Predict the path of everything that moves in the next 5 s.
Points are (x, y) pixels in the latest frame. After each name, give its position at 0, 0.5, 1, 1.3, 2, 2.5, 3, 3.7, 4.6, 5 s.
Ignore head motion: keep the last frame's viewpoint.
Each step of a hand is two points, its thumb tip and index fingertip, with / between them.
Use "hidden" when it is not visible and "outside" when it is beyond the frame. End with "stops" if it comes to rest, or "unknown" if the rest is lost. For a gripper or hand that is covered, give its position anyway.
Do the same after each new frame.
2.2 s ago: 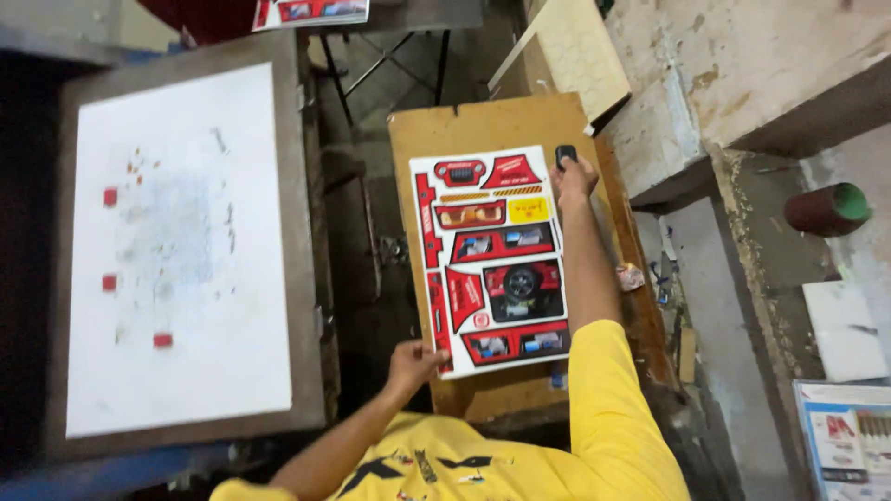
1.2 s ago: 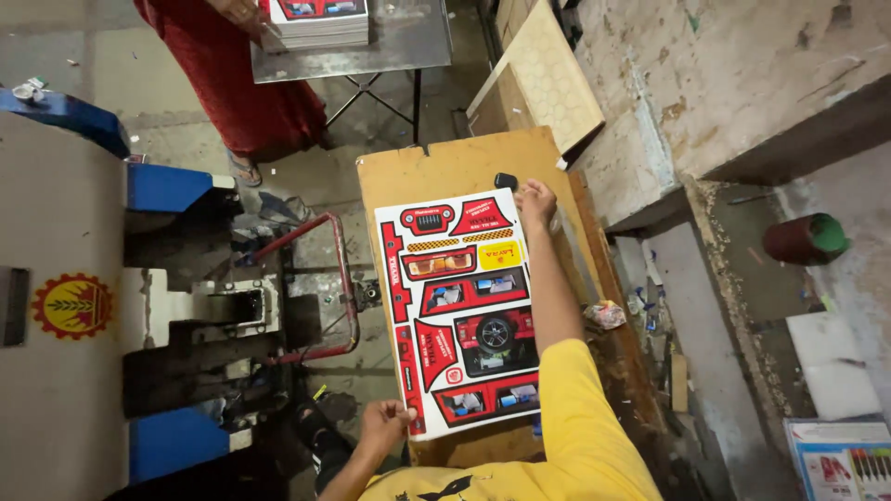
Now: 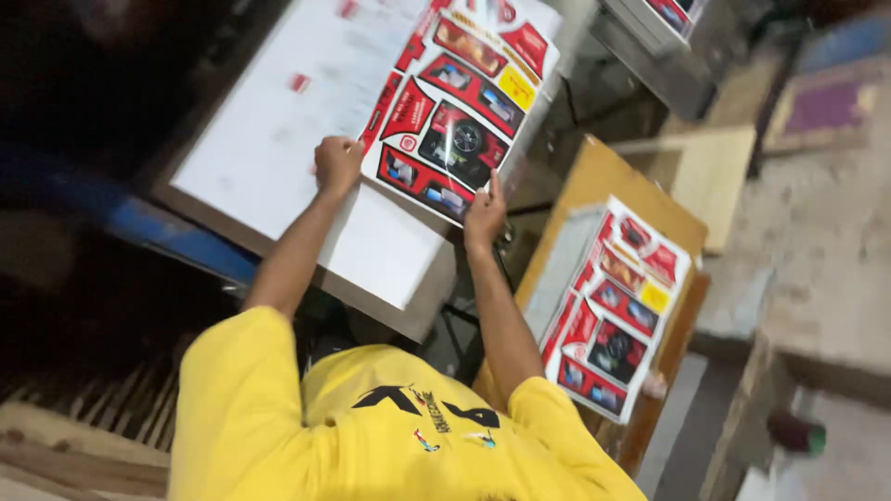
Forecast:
red car sticker sheet: (462, 109) (381, 95) hidden hidden hidden (538, 27) hidden hidden hidden hidden
red car sticker sheet: (617, 309) (617, 309) (617, 309) (617, 309) (582, 272) (444, 111) (375, 77) hidden (428, 148) (428, 148)
red car sticker sheet: hidden hidden hidden hidden (619, 313) (619, 313) (619, 313) (619, 313) (547, 219) (420, 125)
left hand: (364, 145)/(362, 154) (291, 158)/(283, 163) (714, 350)/(702, 347) (679, 353)/(671, 355) (592, 356)/(595, 346) (348, 145)/(343, 154) (290, 140)/(276, 140) (552, 392)/(552, 384) (526, 315)/(524, 311) (320, 153)/(318, 159)
right hand: (483, 193)/(495, 174) (485, 222)/(493, 203) (594, 358)/(624, 333) (593, 359)/(607, 341) (601, 359)/(602, 344) (455, 196)/(465, 174) (491, 218)/(495, 204) (578, 369)/(599, 349) (586, 332)/(582, 316) (423, 210)/(436, 191)

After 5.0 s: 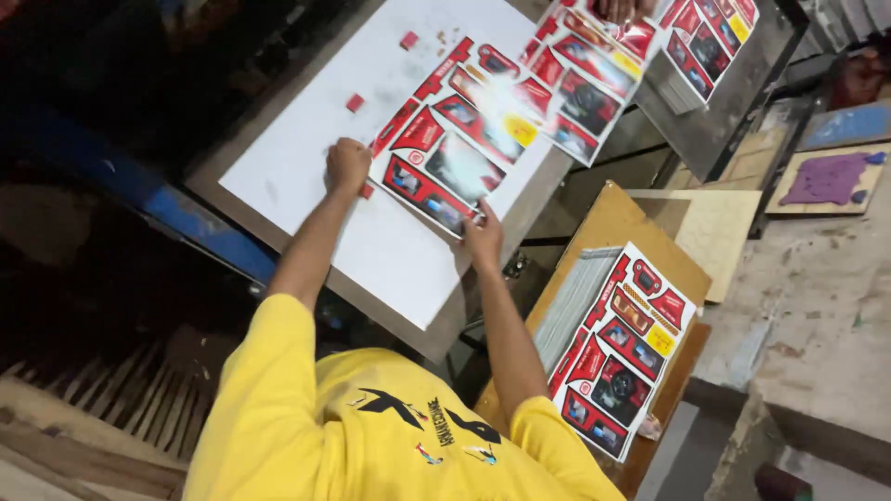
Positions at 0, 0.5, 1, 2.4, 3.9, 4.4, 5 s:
red car sticker sheet: (459, 132) (392, 96) hidden (671, 18) stops
red car sticker sheet: (625, 349) (625, 349) (625, 349) (437, 102) hidden hidden (672, 90)
red car sticker sheet: hidden hidden hidden (600, 335) (600, 335) (597, 296) (412, 125)
left hand: (372, 148)/(368, 153) (294, 129)/(287, 126) (512, 396)/(512, 387) (323, 152)/(325, 160) (545, 394)/(540, 394) (544, 379)/(559, 357) (309, 149)/(305, 152)
right hand: (467, 217)/(480, 199) (524, 264)/(528, 249) (538, 393)/(564, 376) (438, 206)/(457, 184) (557, 386)/(578, 363) (575, 394)/(562, 387) (414, 214)/(433, 194)

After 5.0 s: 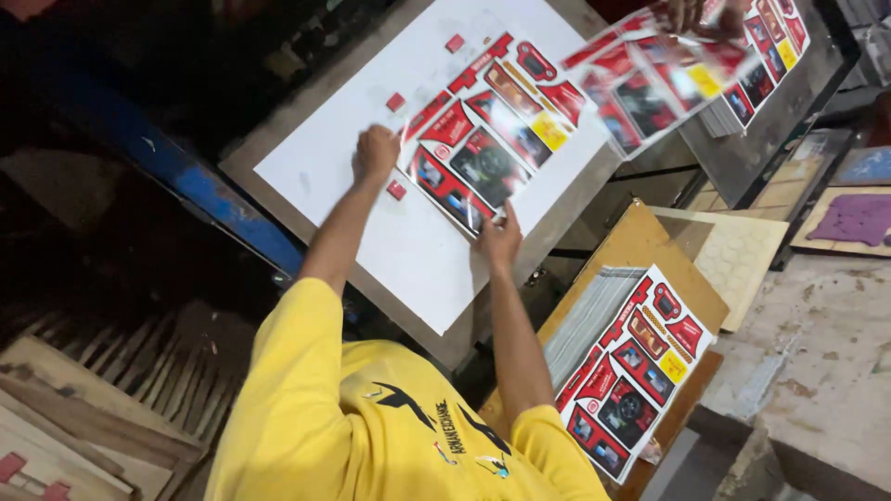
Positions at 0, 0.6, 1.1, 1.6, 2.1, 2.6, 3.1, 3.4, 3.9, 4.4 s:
red car sticker sheet: (490, 132) (765, 104) stops
red car sticker sheet: (636, 373) (636, 373) (636, 373) (648, 358) (584, 280) (454, 113) (419, 109) hidden hidden hidden
red car sticker sheet: hidden hidden hidden hidden (632, 380) (632, 380) (632, 380) (632, 380) (646, 376) (622, 316)
left hand: (399, 139)/(393, 142) (454, 257)/(455, 260) (574, 451)/(577, 439) (598, 404)/(601, 400) (528, 309)/(520, 298) (366, 121)/(360, 128) (413, 226)/(418, 223) (530, 376)/(531, 368) (582, 400)/(576, 406) (574, 335)/(577, 323)
right hand: (488, 219)/(508, 202) (577, 369)/(608, 359) (574, 390)/(596, 375) (625, 429)/(646, 426) (597, 356)/(603, 334) (456, 202)/(476, 182) (554, 360)/(582, 349) (555, 381)/(587, 364) (601, 405)/(626, 394) (590, 372)/(581, 367)

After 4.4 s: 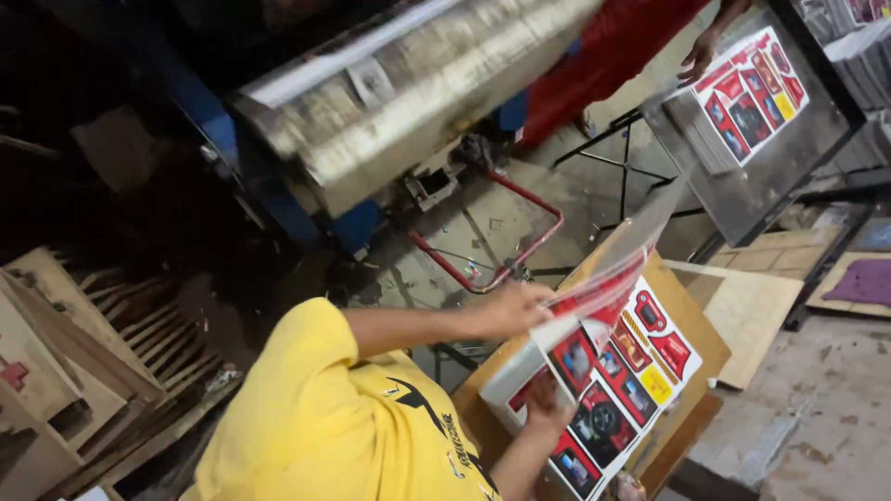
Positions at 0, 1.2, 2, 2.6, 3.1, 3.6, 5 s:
red car sticker sheet: (601, 299) (712, 83) stops
red car sticker sheet: (622, 390) (622, 390) (622, 390) (546, 207) (464, 128) (737, 93) (737, 93)
red car sticker sheet: hidden hidden hidden (614, 390) (614, 390) (614, 390) (571, 288)
left hand: (548, 314)/(553, 304) (455, 243)/(458, 242) (532, 421)/(528, 419) (487, 241)/(486, 258) (358, 100)/(353, 101) (349, 162)/(350, 164) (514, 296)/(517, 286)
right hand: (571, 371)/(561, 364) (570, 338)/(606, 332) (551, 413)/(579, 414) (557, 306)/(563, 279) (442, 185)/(466, 170) (526, 344)/(551, 333) (553, 354)/(543, 349)

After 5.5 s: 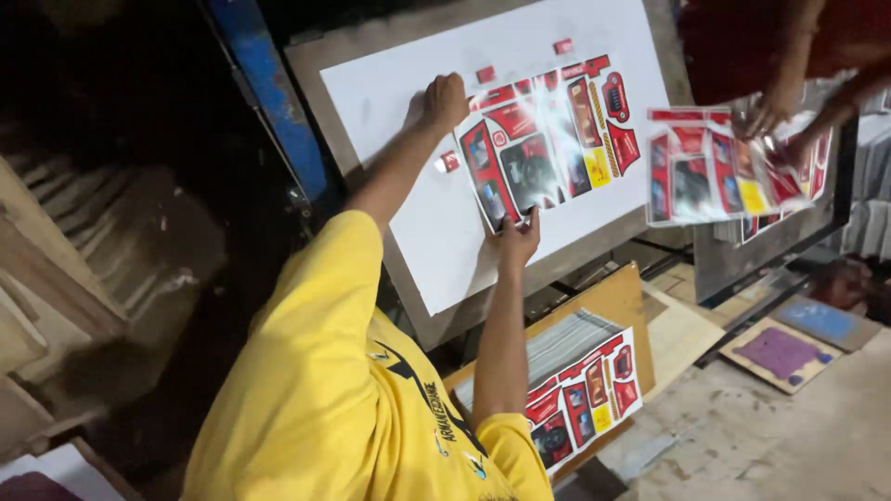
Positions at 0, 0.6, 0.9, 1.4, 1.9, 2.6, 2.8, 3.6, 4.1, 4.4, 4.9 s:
red car sticker sheet: (546, 142) (784, 183) stops
red car sticker sheet: (578, 411) (578, 411) (578, 411) (617, 441) (623, 385) (591, 133) (571, 117) hidden hidden (811, 222) (811, 222)
red car sticker sheet: hidden hidden hidden hidden (598, 425) (598, 425) (598, 425) (598, 425) (603, 425) (631, 349) (573, 124)
left hand: (461, 93)/(457, 88) (561, 350)/(560, 342) (571, 459)/(572, 449) (557, 457)/(545, 458) (588, 382)/(589, 379) (503, 99)/(490, 99) (488, 105)/(475, 96) (551, 438)/(546, 443) (604, 457)/(600, 446) (596, 353)/(598, 344) (490, 91)/(479, 94)
right hand: (503, 218)/(529, 205) (546, 377)/(575, 375) (519, 429)/(545, 419) (567, 443)/(589, 436) (571, 422)/(568, 413) (554, 220)/(578, 207) (581, 290)/(597, 270) (558, 430)/(579, 419) (548, 482)/(551, 484) (585, 408)/(581, 399) (538, 206)/(558, 199)

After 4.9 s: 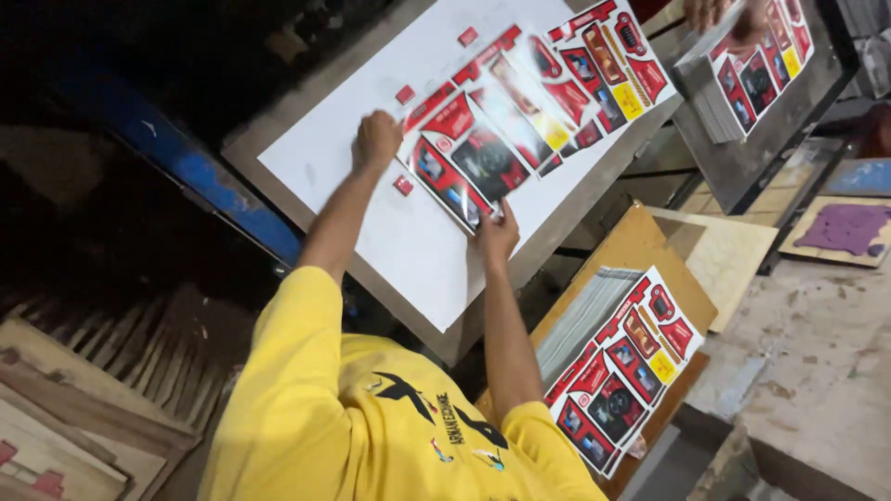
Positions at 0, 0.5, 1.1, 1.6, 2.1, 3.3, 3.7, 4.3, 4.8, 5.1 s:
red car sticker sheet: (490, 128) (470, 113) (470, 113) (470, 113) (470, 113) (470, 113) (470, 113) (470, 113) (470, 113) hidden
red car sticker sheet: (626, 370) (626, 370) (626, 370) (648, 392) (665, 289) hidden hidden hidden (708, 90) (708, 90)
red car sticker sheet: hidden hidden hidden hidden (667, 483) (667, 483) (667, 483) (694, 451) (574, 183) (476, 134)
left hand: (402, 129)/(395, 135) (383, 164)/(385, 171) (569, 436)/(570, 439) (617, 448)/(625, 435) (557, 324)/(555, 332) (505, 333)/(505, 331) (546, 407)/(538, 413) (606, 396)/(607, 384) (451, 181)/(444, 188) (394, 129)/(388, 128)
right hand: (485, 214)/(504, 199) (566, 345)/(581, 328) (574, 405)/(600, 390) (613, 472)/(630, 473) (610, 368)/(620, 350) (550, 368)/(564, 354) (561, 387)/(582, 372) (597, 430)/(600, 420) (546, 259)/(567, 237) (484, 215)/(515, 196)

